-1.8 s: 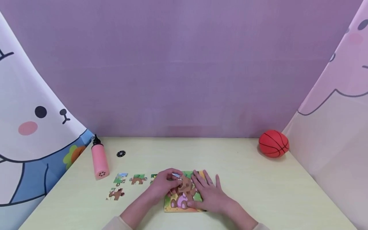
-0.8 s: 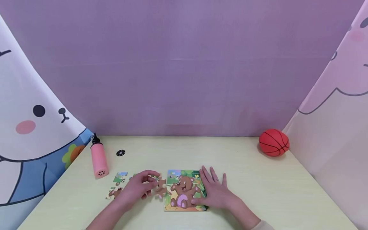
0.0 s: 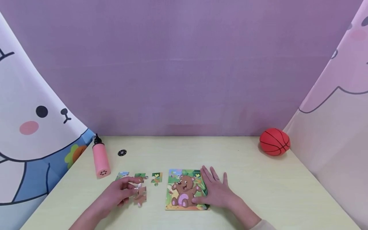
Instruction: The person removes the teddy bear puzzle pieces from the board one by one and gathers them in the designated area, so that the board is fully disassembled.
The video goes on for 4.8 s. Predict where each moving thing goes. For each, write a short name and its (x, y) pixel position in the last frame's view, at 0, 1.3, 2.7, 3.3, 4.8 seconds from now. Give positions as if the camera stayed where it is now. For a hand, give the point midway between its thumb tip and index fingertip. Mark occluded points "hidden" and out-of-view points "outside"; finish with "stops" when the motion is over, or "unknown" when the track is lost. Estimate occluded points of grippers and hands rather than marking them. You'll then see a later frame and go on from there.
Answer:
left hand: (138, 187) (135, 185) (184, 189) (193, 187) (193, 185)

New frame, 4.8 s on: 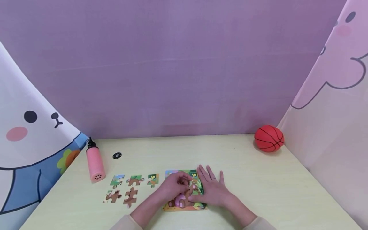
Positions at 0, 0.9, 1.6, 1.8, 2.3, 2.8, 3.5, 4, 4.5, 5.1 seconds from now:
puzzle piece with bear arm and leaves: (194, 187) (181, 185) (162, 189) (156, 190) (150, 193) (150, 194) hidden hidden hidden hidden
left hand: (190, 185) (175, 179) (157, 183) (152, 185) (145, 190) (151, 186) (166, 190) (171, 198) (170, 200) (171, 195)

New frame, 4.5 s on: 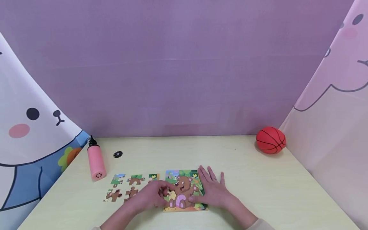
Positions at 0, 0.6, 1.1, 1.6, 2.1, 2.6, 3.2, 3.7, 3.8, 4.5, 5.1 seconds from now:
yellow corner puzzle piece with bear foot: (171, 203) (171, 200) (171, 197) (163, 196) (146, 199) (126, 205) (112, 211) (103, 215) stops
left hand: (171, 200) (171, 195) (170, 189) (161, 188) (144, 191) (126, 196) (112, 202) (105, 205) (105, 205) (117, 197) (145, 196)

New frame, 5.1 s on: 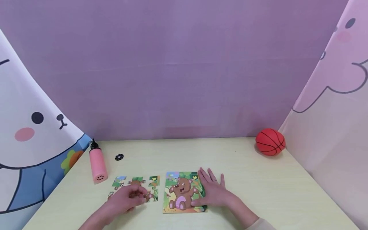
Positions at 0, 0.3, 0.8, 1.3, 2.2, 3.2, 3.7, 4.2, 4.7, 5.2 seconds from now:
puzzle piece with pink belly and bear foot: (183, 204) (183, 204) (183, 204) (183, 204) (184, 203) (181, 201) (162, 199) (147, 204) (135, 210) (130, 215)
left hand: (146, 198) (159, 197) (175, 198) (179, 201) (179, 201) (175, 195) (155, 196) (140, 201) (130, 206) (124, 210)

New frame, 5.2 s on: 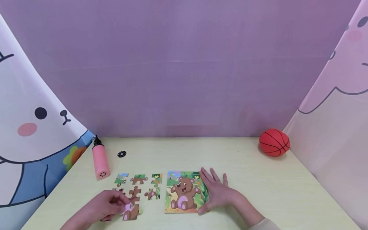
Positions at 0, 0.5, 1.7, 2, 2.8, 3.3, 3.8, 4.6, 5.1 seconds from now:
green leafy corner puzzle piece: (199, 203) (199, 203) (199, 203) (199, 203) (199, 203) (199, 201) (199, 199) (177, 199) (158, 209)
left hand: (126, 207) (125, 206) (178, 201) (188, 202) (196, 199) (196, 196) (196, 194) (173, 191) (157, 200)

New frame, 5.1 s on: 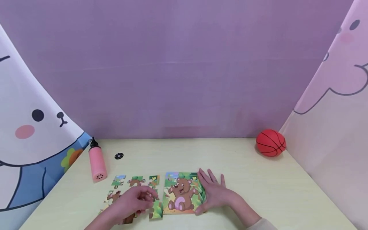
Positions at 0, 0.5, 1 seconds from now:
green leafy corner puzzle piece: (156, 210) (150, 215) (149, 215)
left hand: (155, 201) (148, 206) (147, 208)

